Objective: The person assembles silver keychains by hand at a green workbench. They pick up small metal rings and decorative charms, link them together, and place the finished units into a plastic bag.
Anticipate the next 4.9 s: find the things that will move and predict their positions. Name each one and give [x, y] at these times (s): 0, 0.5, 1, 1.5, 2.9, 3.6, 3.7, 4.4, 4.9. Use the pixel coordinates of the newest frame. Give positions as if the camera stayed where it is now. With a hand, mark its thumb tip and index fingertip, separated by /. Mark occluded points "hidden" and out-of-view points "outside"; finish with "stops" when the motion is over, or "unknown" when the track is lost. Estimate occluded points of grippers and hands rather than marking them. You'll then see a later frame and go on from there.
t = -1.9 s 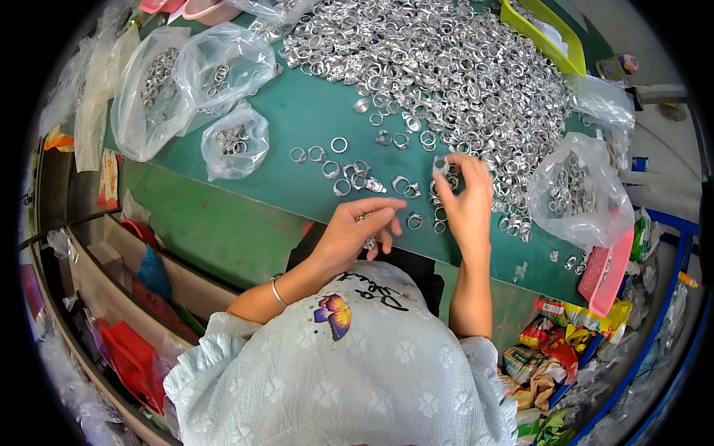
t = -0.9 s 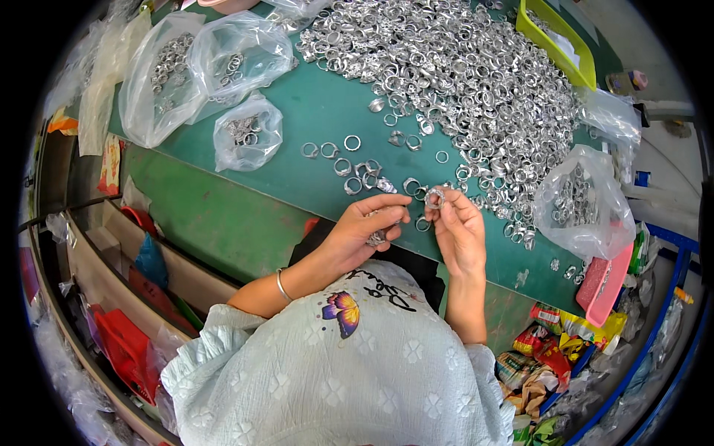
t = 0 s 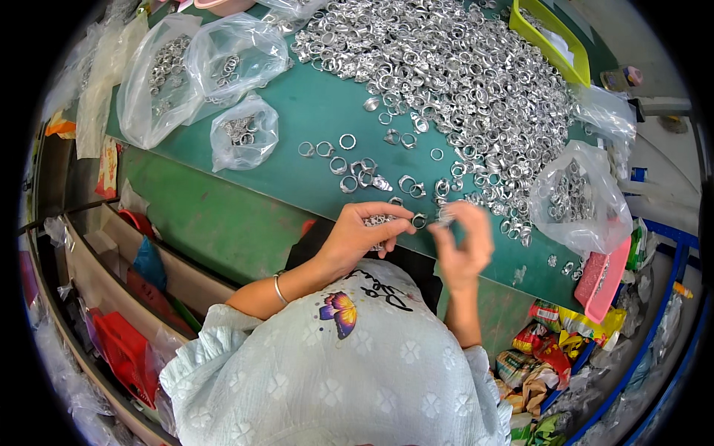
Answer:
bunch of silver rings: [377, 225] [375, 240] [370, 243] [375, 233] [398, 196] [401, 196] [402, 196] [407, 204] [402, 191]
left hand: [403, 225]/[410, 218] [398, 216]/[408, 215] [396, 222]/[407, 215] [397, 208]/[406, 207] [411, 199]/[417, 191] [415, 199]/[421, 189] [415, 197]/[421, 188] [417, 201]/[422, 195] [421, 203]/[426, 188]
right hand: [432, 222]/[448, 208] [431, 206]/[451, 178] [440, 191]/[451, 177] [439, 185]/[445, 170] [444, 194]/[438, 188] [445, 193]/[441, 187] [446, 197]/[444, 189] [448, 196]/[449, 189] [445, 204]/[443, 194]

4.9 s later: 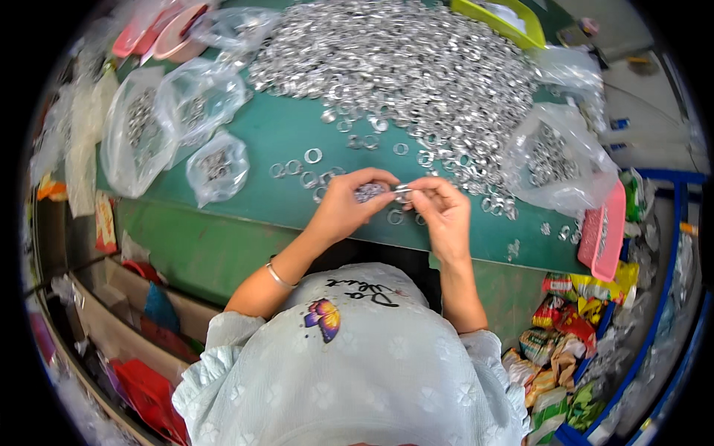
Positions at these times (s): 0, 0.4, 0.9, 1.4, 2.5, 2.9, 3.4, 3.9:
bunch of silver rings: [370, 192] [375, 193] [351, 184] hidden [387, 190] [269, 183] [161, 112] hidden
silver ring: [403, 193] [414, 191] [453, 211] hidden hidden hidden hidden hidden
left hand: [391, 199]/[394, 183] [389, 196]/[394, 191] [360, 179]/[362, 171] [391, 218]/[394, 205] [367, 160]/[404, 155] [250, 163]/[273, 143] [153, 111]/[153, 109] [160, 98]/[153, 91]
right hand: [413, 193]/[409, 185] [425, 189]/[420, 179] [458, 207]/[453, 199] [428, 182]/[436, 176] [433, 183]/[425, 159] [420, 195]/[414, 183] [419, 197]/[412, 190] [441, 200]/[438, 195]

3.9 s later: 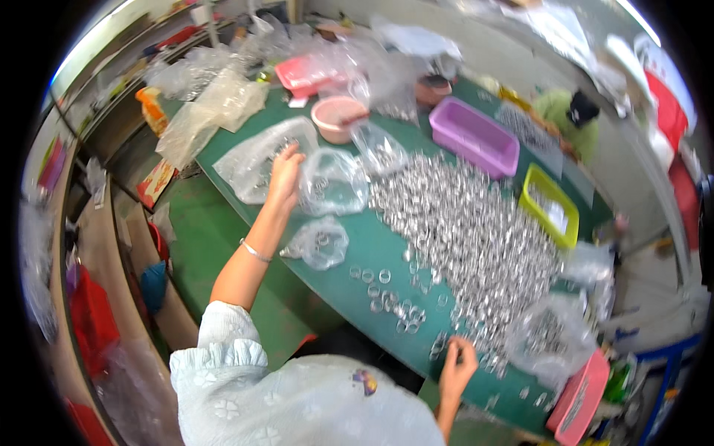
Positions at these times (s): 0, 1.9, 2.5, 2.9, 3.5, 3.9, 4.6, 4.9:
left hand: [304, 156]/[298, 144] [451, 316]/[459, 309] [423, 234]/[430, 222] [379, 122]/[378, 116] [333, 114]/[333, 105] [376, 102]/[385, 83] [378, 110]/[377, 114] [367, 80]/[374, 62]
right hand: [454, 344]/[453, 340] [477, 330]/[470, 316] [480, 322]/[475, 319] [497, 327]/[488, 333] [492, 336]/[483, 352] [497, 328]/[491, 340] [504, 327]/[496, 334] [501, 329]/[494, 334]

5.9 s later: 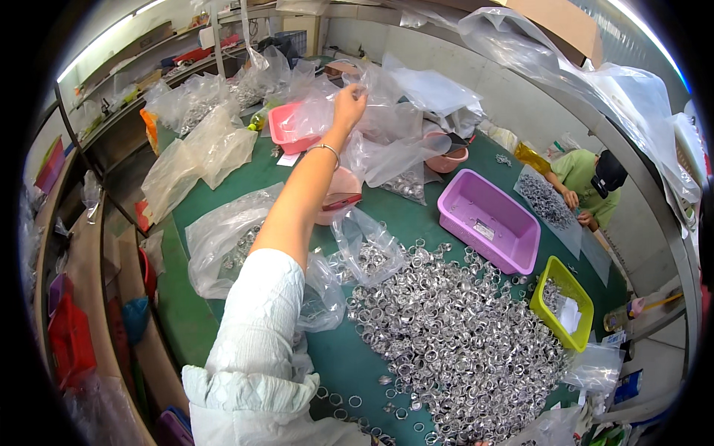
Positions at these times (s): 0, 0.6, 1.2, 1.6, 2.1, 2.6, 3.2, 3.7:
left hand: [365, 97]/[364, 91] [377, 143]/[379, 139] [321, 171]/[324, 171] [295, 177]/[296, 171] [300, 187]/[297, 180] [439, 134]/[456, 116] [596, 98]/[578, 78] [576, 55]/[565, 49]
right hand: [492, 440]/outside [486, 441]/[479, 444] outside outside outside outside outside outside

